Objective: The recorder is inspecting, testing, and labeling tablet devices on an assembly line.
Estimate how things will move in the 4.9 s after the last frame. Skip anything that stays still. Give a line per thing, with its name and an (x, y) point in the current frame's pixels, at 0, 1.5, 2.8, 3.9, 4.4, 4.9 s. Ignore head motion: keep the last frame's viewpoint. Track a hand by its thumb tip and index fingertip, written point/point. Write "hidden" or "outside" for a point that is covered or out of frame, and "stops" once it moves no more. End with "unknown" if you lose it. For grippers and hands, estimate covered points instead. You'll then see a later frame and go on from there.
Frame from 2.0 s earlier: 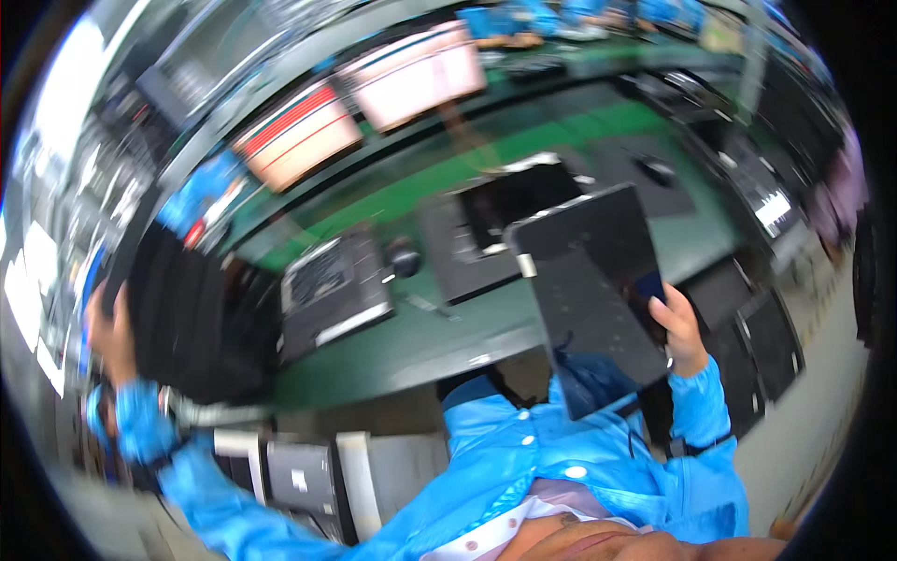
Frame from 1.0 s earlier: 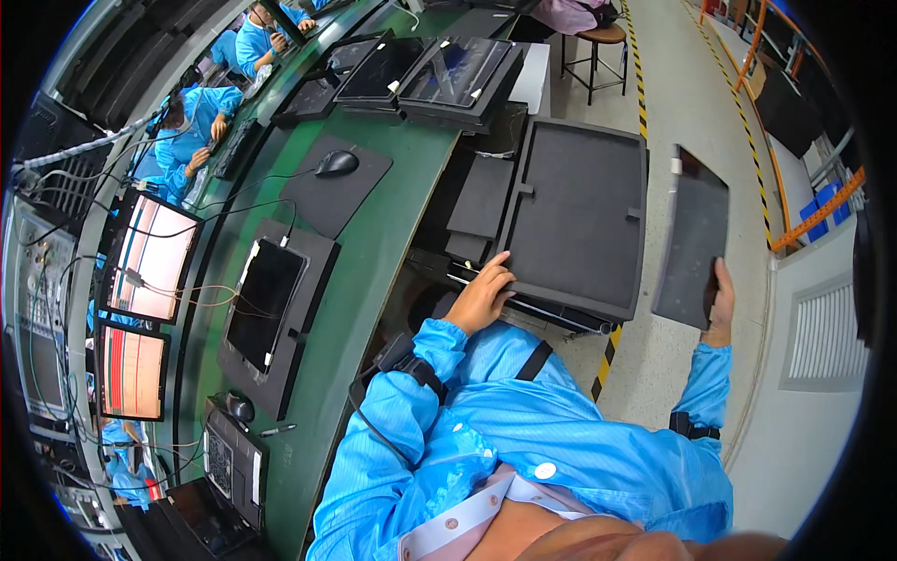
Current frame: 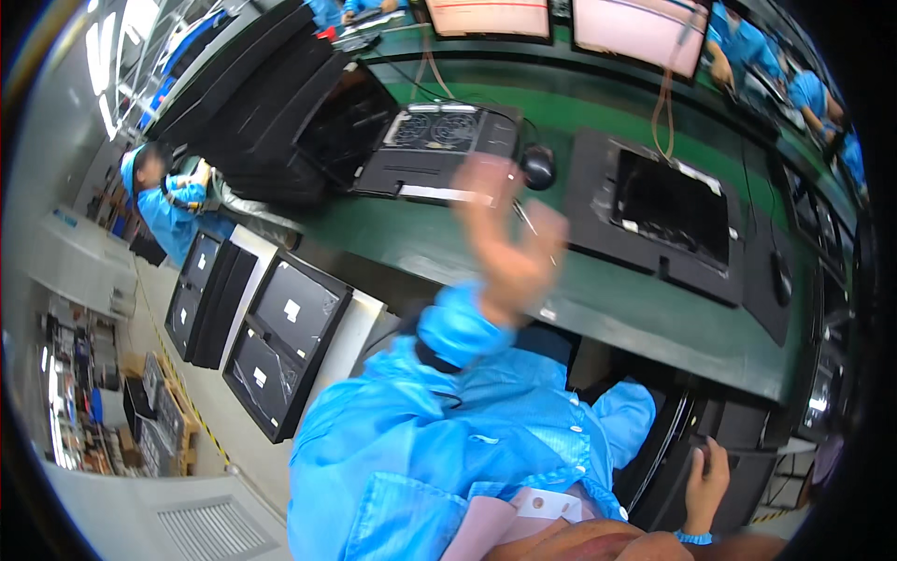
black tablet: (743, 491) (714, 484) (714, 484) (714, 484) (714, 484) hidden
black tablet: (343, 123) (313, 97) (739, 495) (734, 511) (734, 511) hidden
black foam tray: (795, 195) (795, 195) (795, 195) (782, 204) (825, 328) (825, 328)
black tablet: (779, 174) (779, 174) (779, 174) (768, 174) (836, 280) (836, 296)
black tablet: (812, 210) (812, 210) (812, 210) (822, 239) (831, 363) (831, 363)
left hand: (549, 210)/(502, 164) (293, 118)/(276, 112) (601, 301)/(605, 295) (561, 289)/(561, 287) (565, 280)/(564, 279) (579, 287)/(581, 283)
right hand: (699, 454)/(708, 442) (596, 398)/(603, 388) (733, 525)/(737, 540) (819, 218)/(812, 219) (813, 325)/(799, 328) (841, 309)/(841, 308)

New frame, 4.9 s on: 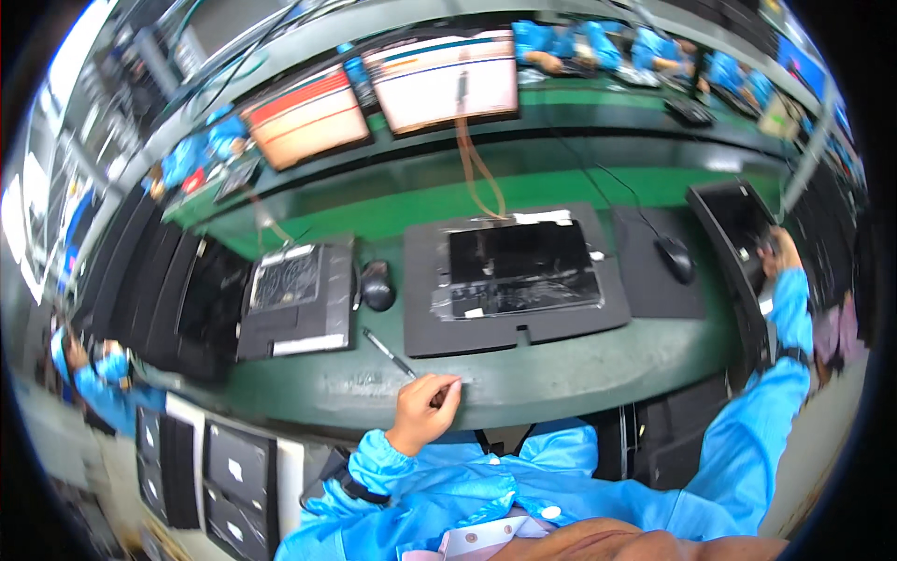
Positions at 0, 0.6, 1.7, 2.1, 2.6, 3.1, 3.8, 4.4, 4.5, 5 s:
black tablet: (739, 222) (694, 210) (273, 372) (272, 370) (268, 377) (266, 373) (272, 337) (275, 301) (276, 297) (278, 292)
black USB cable: hidden (346, 273) (346, 273) (346, 273) (308, 328) (335, 329) (351, 309) (339, 275) stops
left hand: (449, 388)/(449, 385) (465, 424)/(462, 355) (280, 394)/(275, 376) (278, 394)/(271, 376) (267, 398)/(270, 385) (264, 402)/(267, 387) (277, 346)/(283, 333) (289, 339)/(271, 329) (287, 336)/(255, 318) (283, 333)/(254, 316)
right hand: (750, 227)/(750, 225) (748, 232)/(741, 216) (362, 287)/(370, 265) (358, 278)/(367, 265) (313, 331)/(310, 332) (317, 352)/(316, 343) (320, 343)/(318, 333) (316, 308)/(336, 297) (321, 322)/(335, 289) (322, 336)/(318, 308)

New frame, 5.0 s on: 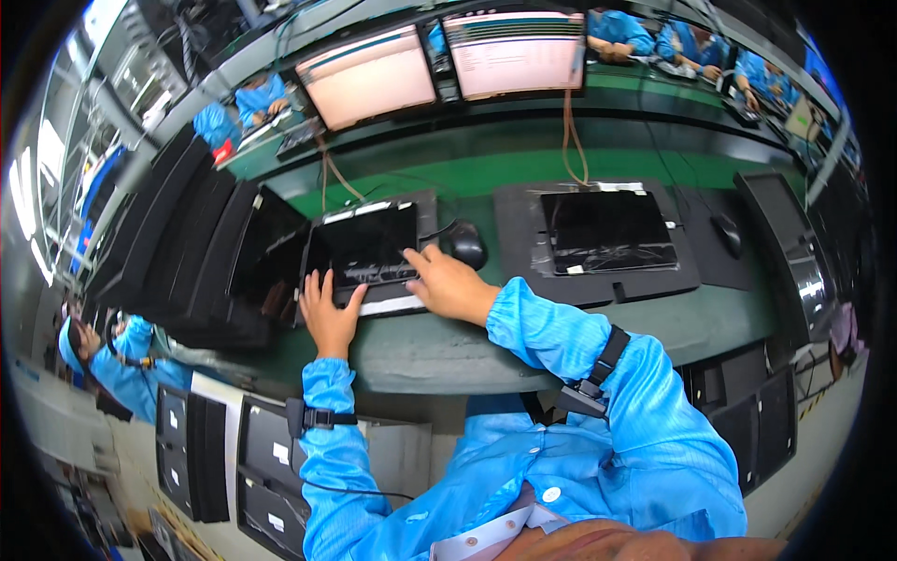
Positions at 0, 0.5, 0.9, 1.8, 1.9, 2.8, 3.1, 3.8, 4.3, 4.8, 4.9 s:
black tablet: (807, 288) (807, 288) (807, 288) (807, 288) (807, 288) (807, 288) (807, 288) (819, 279) (780, 237) (558, 373) (549, 386)
black tablet: (608, 230) (608, 230) (616, 221) (516, 378) (548, 372) (618, 355) (634, 353) (620, 356) (647, 345) stops
black computer mouse: (726, 234) (726, 234) (723, 232) (716, 227) (713, 220) (726, 233) stops
left hand: (360, 290)/(327, 273) (532, 299)/(525, 266) (630, 264)/(615, 224) (482, 381)/(482, 363) (523, 372)/(522, 356) (587, 348)/(595, 321) (593, 331)/(604, 300) (593, 363)/(603, 328) (680, 353)/(668, 269) (519, 400)/(523, 381) (505, 412)/(507, 394)
right hand: (413, 291)/(409, 262) (664, 230)/(656, 216) (681, 207)/(680, 203) (705, 230)/(715, 211) (706, 228)/(716, 209) (652, 405)/(652, 364) (669, 383)/(672, 349) (786, 252)/(795, 256) (817, 133)/(810, 155) (676, 218)/(675, 225) (681, 213)/(670, 220)

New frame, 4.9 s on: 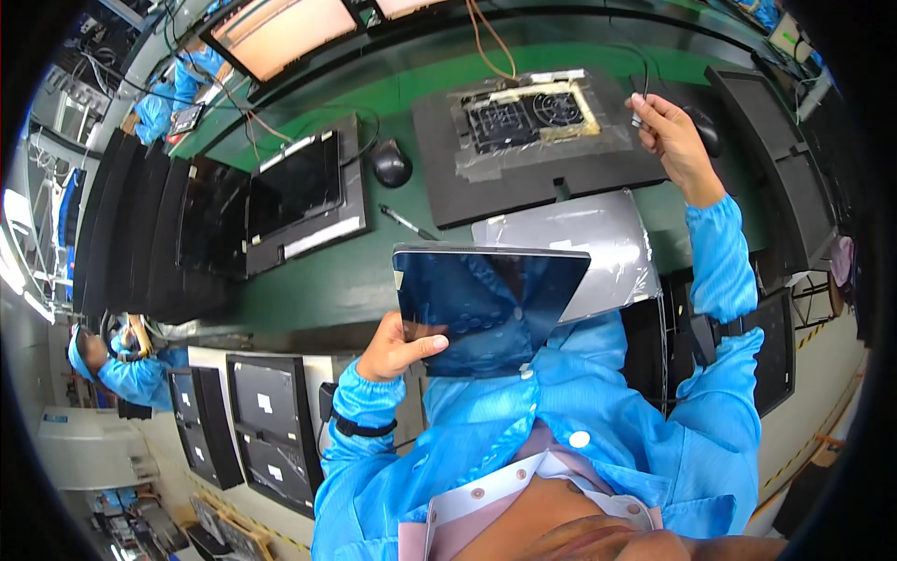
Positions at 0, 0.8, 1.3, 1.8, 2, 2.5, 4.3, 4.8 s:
black foam tray: (778, 161) (778, 161) (778, 161) (778, 161) (778, 161) (778, 161) (784, 155) (580, 118)
black tablet: (486, 306) (502, 315) (504, 262) (551, 129) (543, 126) stops
black pen: (408, 223) (408, 223) (408, 223) (408, 223) (408, 223) (408, 223) (785, 215) (707, 316)
black cable with white-taped plug: (638, 119) (534, 254) (571, 164) (631, 115) (618, 108) stops
left hand: (441, 336)/(445, 317) (449, 340)/(450, 333) (459, 248)/(460, 225) (527, 196)/(483, 129) (522, 193)/(482, 134) (516, 191)/(488, 148) (301, 401)/(285, 392) (447, 413)/(409, 274)
right hand: (633, 103)/(622, 113) (535, 242)/(510, 245) (573, 193)/(552, 185) (620, 111)/(606, 115) (609, 119)/(620, 113) (600, 143)/(608, 106) (765, 198)/(791, 185) (692, 274)/(698, 273)

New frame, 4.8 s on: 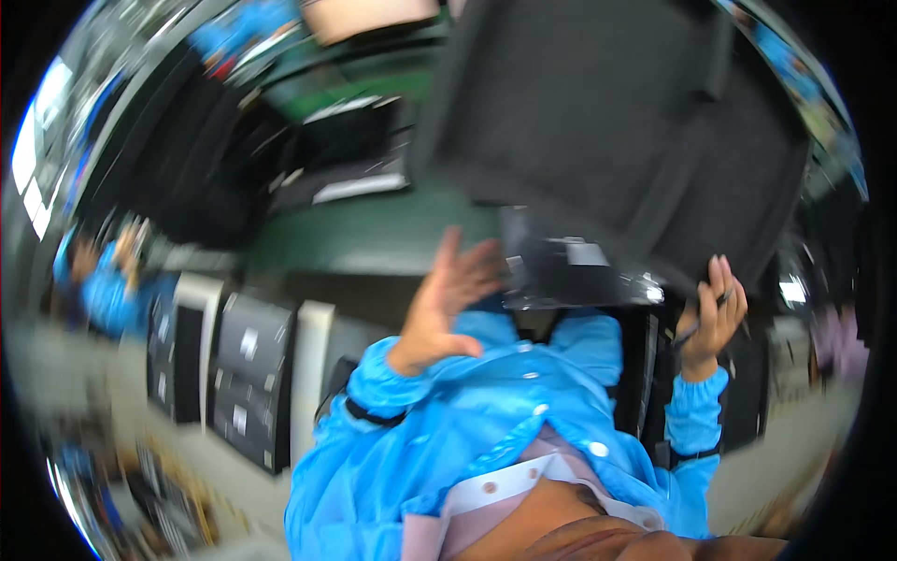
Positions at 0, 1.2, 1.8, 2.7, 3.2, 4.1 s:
black foam tray: (624, 140) (244, 376) stops
black tablet: (577, 259) (305, 314) (332, 295) (251, 326) (244, 330) (244, 330)
black pen: (705, 316) (348, 295) (367, 316) (453, 222) (459, 193) (459, 193)
left hand: (472, 355)/(457, 227) (289, 360)/(290, 335) (337, 340)/(333, 322) (265, 333)/(234, 333) (341, 283)/(329, 267) (484, 237)/(493, 228)
right hand: (694, 286)/(700, 283) (334, 287)/(309, 277) (344, 319)/(334, 311) (475, 243)/(487, 234) (478, 244)/(496, 234) (767, 223)/(774, 217)

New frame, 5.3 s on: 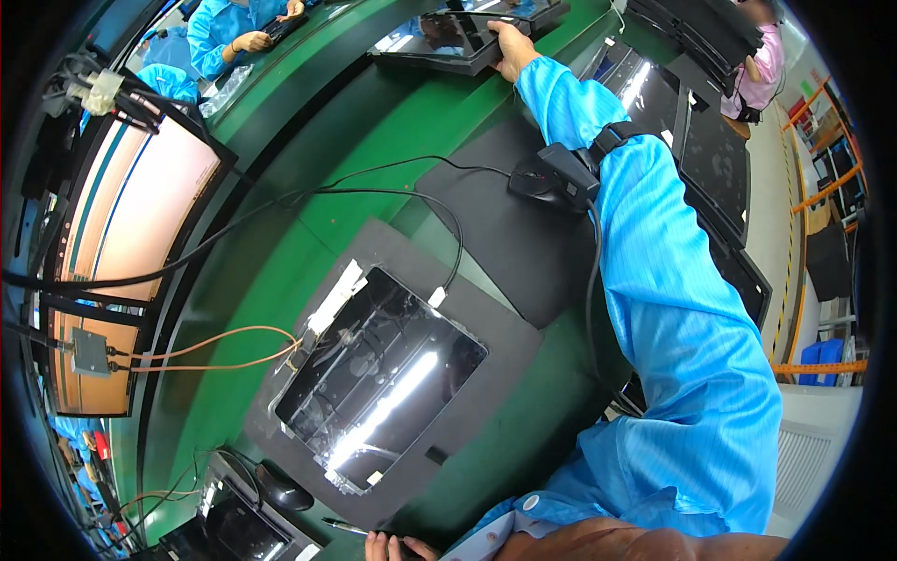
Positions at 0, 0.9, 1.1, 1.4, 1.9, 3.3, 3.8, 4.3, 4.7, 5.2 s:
black foam tray with two tablets: (469, 38) (666, 74) (705, 119) (683, 124) (687, 152) stops
left hand: (400, 536)/(390, 538) (402, 536)/(391, 534) (404, 533)/(394, 533) (415, 525)/(406, 526) (405, 501)/(355, 506) (386, 474)/(330, 468) (292, 521)/(262, 528) (277, 529)/(263, 540) (268, 557)/outside outside
right hand: (486, 21)/(486, 28) (649, 78)/(656, 83) (661, 100)/(676, 109) (651, 90)/(644, 102) (509, 257)/(509, 227) (517, 251)/(509, 217) (529, 262)/(516, 236) (465, 367)/(450, 355) (468, 368)/(453, 356) (466, 373)/(453, 363)

